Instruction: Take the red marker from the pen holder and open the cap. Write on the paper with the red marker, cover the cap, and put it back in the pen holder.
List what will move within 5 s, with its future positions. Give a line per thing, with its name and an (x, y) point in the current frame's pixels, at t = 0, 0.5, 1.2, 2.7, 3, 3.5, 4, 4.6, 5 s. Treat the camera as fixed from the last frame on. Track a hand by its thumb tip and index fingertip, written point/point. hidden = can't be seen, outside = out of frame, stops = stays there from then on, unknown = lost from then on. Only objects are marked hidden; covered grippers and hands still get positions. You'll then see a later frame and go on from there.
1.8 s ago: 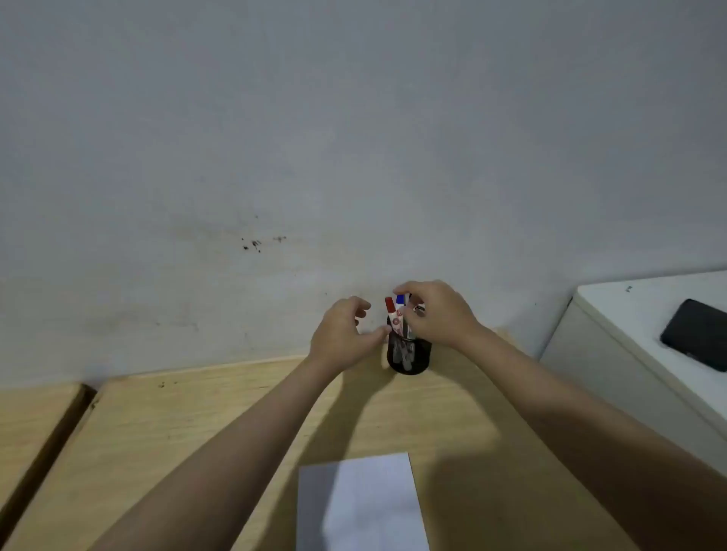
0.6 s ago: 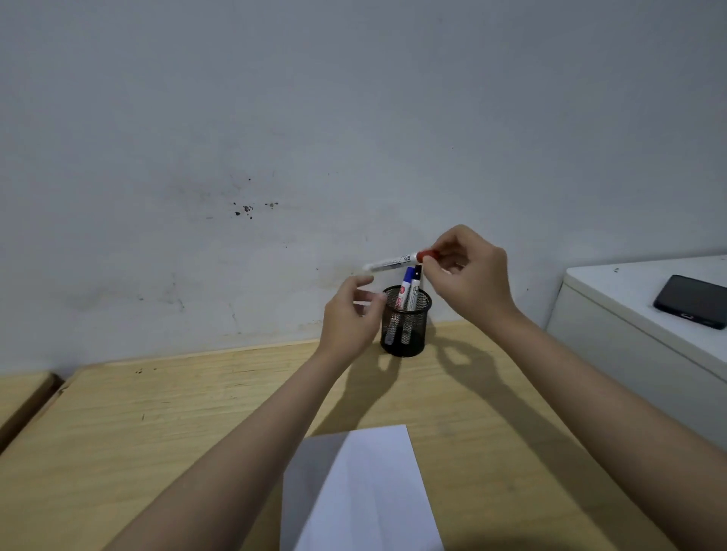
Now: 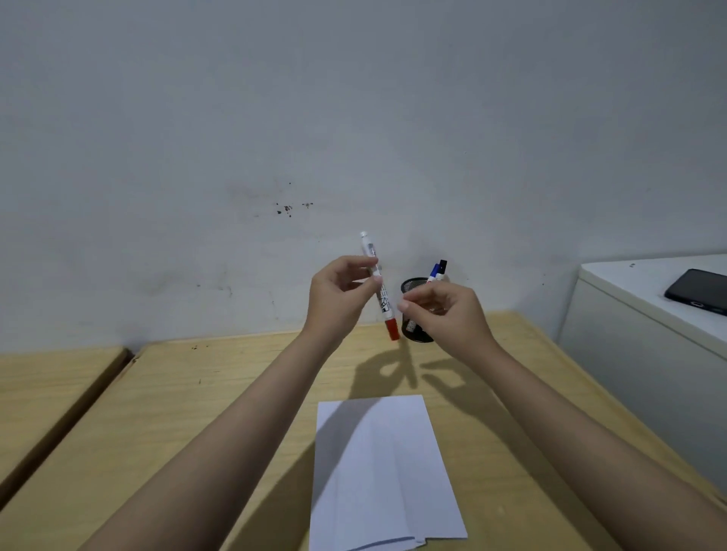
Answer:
red marker: (378, 284) (410, 284) (402, 311) (371, 374) (365, 390) (358, 394) (371, 386) (375, 393) (384, 374)
red marker cap: (392, 329) (382, 334) (369, 339) (310, 387) (310, 387) (310, 387) (310, 387) (313, 388) (318, 372)
left hand: (380, 278)/(378, 264) (376, 314)/(369, 301) (366, 343)/(371, 340) (326, 439)/(325, 409) (328, 441)/(326, 409) (327, 439)/(321, 411) (326, 440)/(323, 410) (308, 391)/(314, 386) (312, 374)/(318, 367)
right hand: (400, 304)/(404, 301) (391, 302)/(396, 301) (386, 318)/(383, 329) (346, 385)/(350, 378) (340, 398)/(346, 396) (326, 407)/(336, 402) (350, 391)/(351, 389) (352, 394)/(356, 395) (362, 368)/(365, 369)

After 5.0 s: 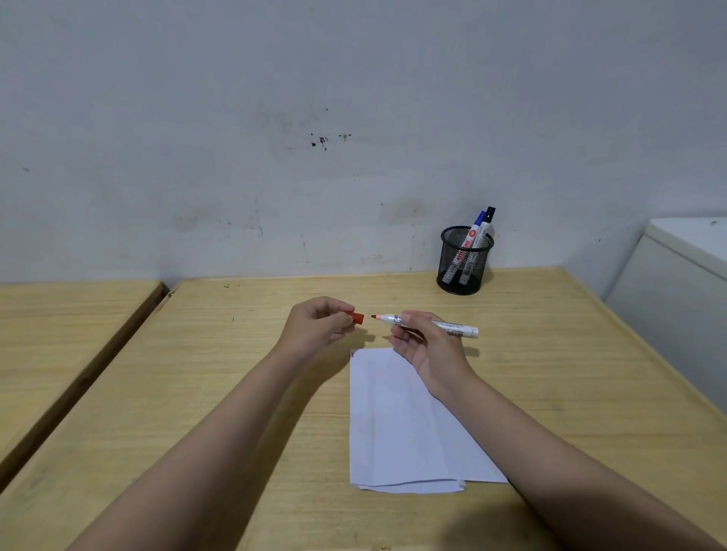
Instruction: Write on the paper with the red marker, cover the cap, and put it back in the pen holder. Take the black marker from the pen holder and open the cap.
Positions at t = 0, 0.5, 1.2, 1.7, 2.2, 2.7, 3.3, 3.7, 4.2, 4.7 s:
red marker: (425, 325) (419, 307) (409, 283) (471, 224) (466, 247) (458, 264) stops
red marker cap: (356, 318) (366, 308) (369, 274) (498, 177) (476, 213) (449, 215) stops
black marker: (477, 247) (477, 247) (477, 247) (477, 247) (477, 247) (477, 247) (501, 198) (431, 220) (435, 216) (440, 226)
black marker cap: (490, 214) (490, 214) (490, 214) (490, 214) (490, 214) (490, 214) (528, 173) (480, 235) (433, 247) (385, 259)
left hand: (347, 320)/(353, 313) (364, 313)/(367, 303) (369, 272)/(370, 269) (411, 258)/(403, 242) (464, 245)/(448, 234) (462, 240)/(447, 235) (465, 226)/(456, 227) (449, 219)/(452, 213) (414, 255)/(417, 252) (386, 268)/(383, 262)
right hand: (399, 317)/(403, 319) (389, 306)/(390, 301) (391, 287)/(399, 258) (489, 203)/(487, 205) (476, 239)/(482, 244) (493, 214)/(490, 203) (529, 172)/(530, 166) (481, 238)/(493, 238) (439, 219)/(437, 220) (442, 213)/(436, 228)

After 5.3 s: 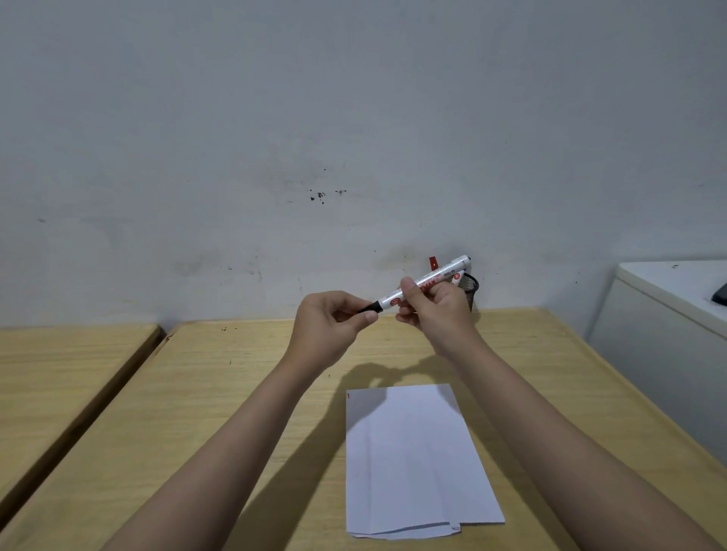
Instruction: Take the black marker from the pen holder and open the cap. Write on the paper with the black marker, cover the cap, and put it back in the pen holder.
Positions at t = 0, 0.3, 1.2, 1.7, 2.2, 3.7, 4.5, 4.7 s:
black marker: (421, 284) (446, 265) (426, 327) (407, 366) (396, 381) (429, 358) (447, 326) (444, 314)
black marker cap: (373, 308) (338, 326) (341, 373) (339, 369) (339, 369) (353, 353) (389, 327) (387, 319)
left hand: (375, 312)/(376, 309) (336, 328)/(339, 327) (343, 363)/(333, 349) (360, 419)/(355, 394) (359, 419)/(350, 396) (350, 356)/(354, 349) (384, 334)/(388, 321) (384, 325)/(387, 315)
right hand: (402, 279)/(398, 294) (429, 262)/(425, 273) (408, 327)/(408, 337) (375, 366)/(381, 374) (371, 383)/(370, 387) (403, 348)/(399, 350) (414, 319)/(408, 324) (413, 308)/(406, 314)

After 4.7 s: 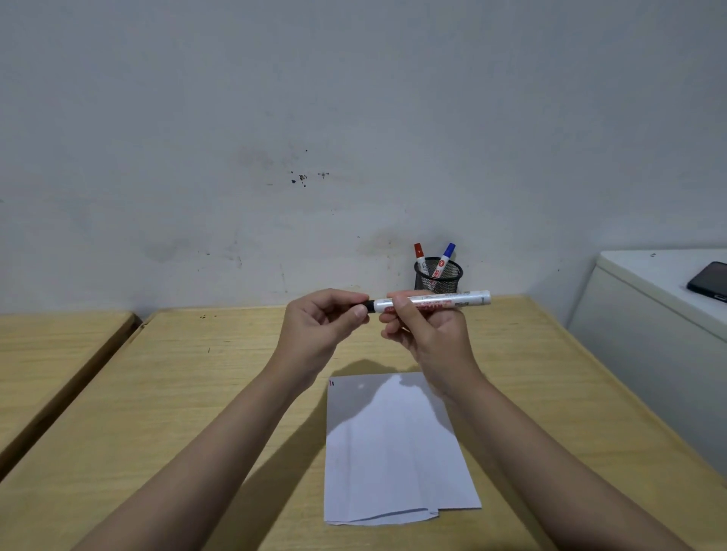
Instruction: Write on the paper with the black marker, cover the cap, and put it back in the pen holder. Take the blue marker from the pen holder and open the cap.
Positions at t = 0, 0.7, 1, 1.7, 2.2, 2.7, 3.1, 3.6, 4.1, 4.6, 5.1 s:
black marker: (427, 301) (452, 244) (448, 251) (431, 282) stops
black marker cap: (368, 306) (460, 208) (462, 227) (419, 260) stops
blue marker: (438, 270) (438, 270) (439, 269) (439, 268) (455, 242) (399, 255) (392, 256) (420, 265) (420, 275) (428, 300) (409, 319)
blue marker cap: (449, 250) hidden hidden (450, 246) (479, 215) (435, 270) (380, 314) (373, 302) (367, 301) (318, 340) (315, 353)
left hand: (365, 312)/(368, 301) (423, 243)/(413, 231) (438, 265)/(421, 258) (436, 272)/(419, 265) (434, 267)/(410, 249) (407, 262)/(395, 259) (388, 277)/(384, 266) (376, 306)/(375, 294) (371, 306)/(372, 297) (312, 344)/(322, 334) (314, 359)/(319, 339)
right hand: (395, 294)/(388, 301) (453, 232)/(453, 232) (455, 246)/(460, 240) (450, 248)/(447, 243) (472, 215)/(474, 211) (439, 273)/(445, 276) (417, 280)/(416, 275) (417, 260)/(410, 272) (398, 268)/(385, 286) (408, 296)/(403, 313) (385, 321)/(383, 334)

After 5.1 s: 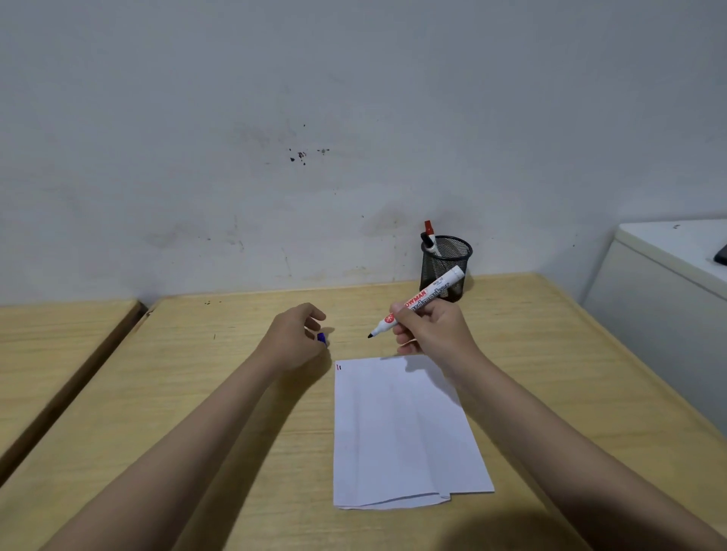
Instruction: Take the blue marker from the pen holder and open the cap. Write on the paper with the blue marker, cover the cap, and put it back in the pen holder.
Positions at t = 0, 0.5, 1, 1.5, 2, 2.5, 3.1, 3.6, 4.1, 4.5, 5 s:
blue marker: (417, 301) (387, 338) (385, 353) (383, 353) (395, 346) (404, 340) (424, 324) (432, 303) (414, 274) (474, 216) (455, 253)
blue marker cap: (321, 337) (320, 340) (320, 340) (320, 340) (320, 340) (318, 334) (352, 322) (369, 305) (379, 267) (491, 182) (457, 229)
left hand: (320, 343)/(324, 323) (345, 384)/(341, 367) (346, 379)/(339, 362) (346, 380)/(340, 363) (345, 381)/(339, 363) (324, 338)/(328, 334) (356, 332)/(354, 320) (373, 309)/(373, 302) (392, 267)/(386, 261) (424, 255)/(406, 242) (447, 254)/(427, 248)
right hand: (392, 304)/(390, 317) (364, 346)/(362, 346) (365, 357)/(360, 358) (363, 359)/(358, 361) (374, 349)/(369, 349) (380, 339)/(377, 341) (395, 319)/(398, 321) (401, 295)/(400, 301) (401, 277)/(405, 266) (481, 205)/(484, 206) (454, 244)/(456, 247)

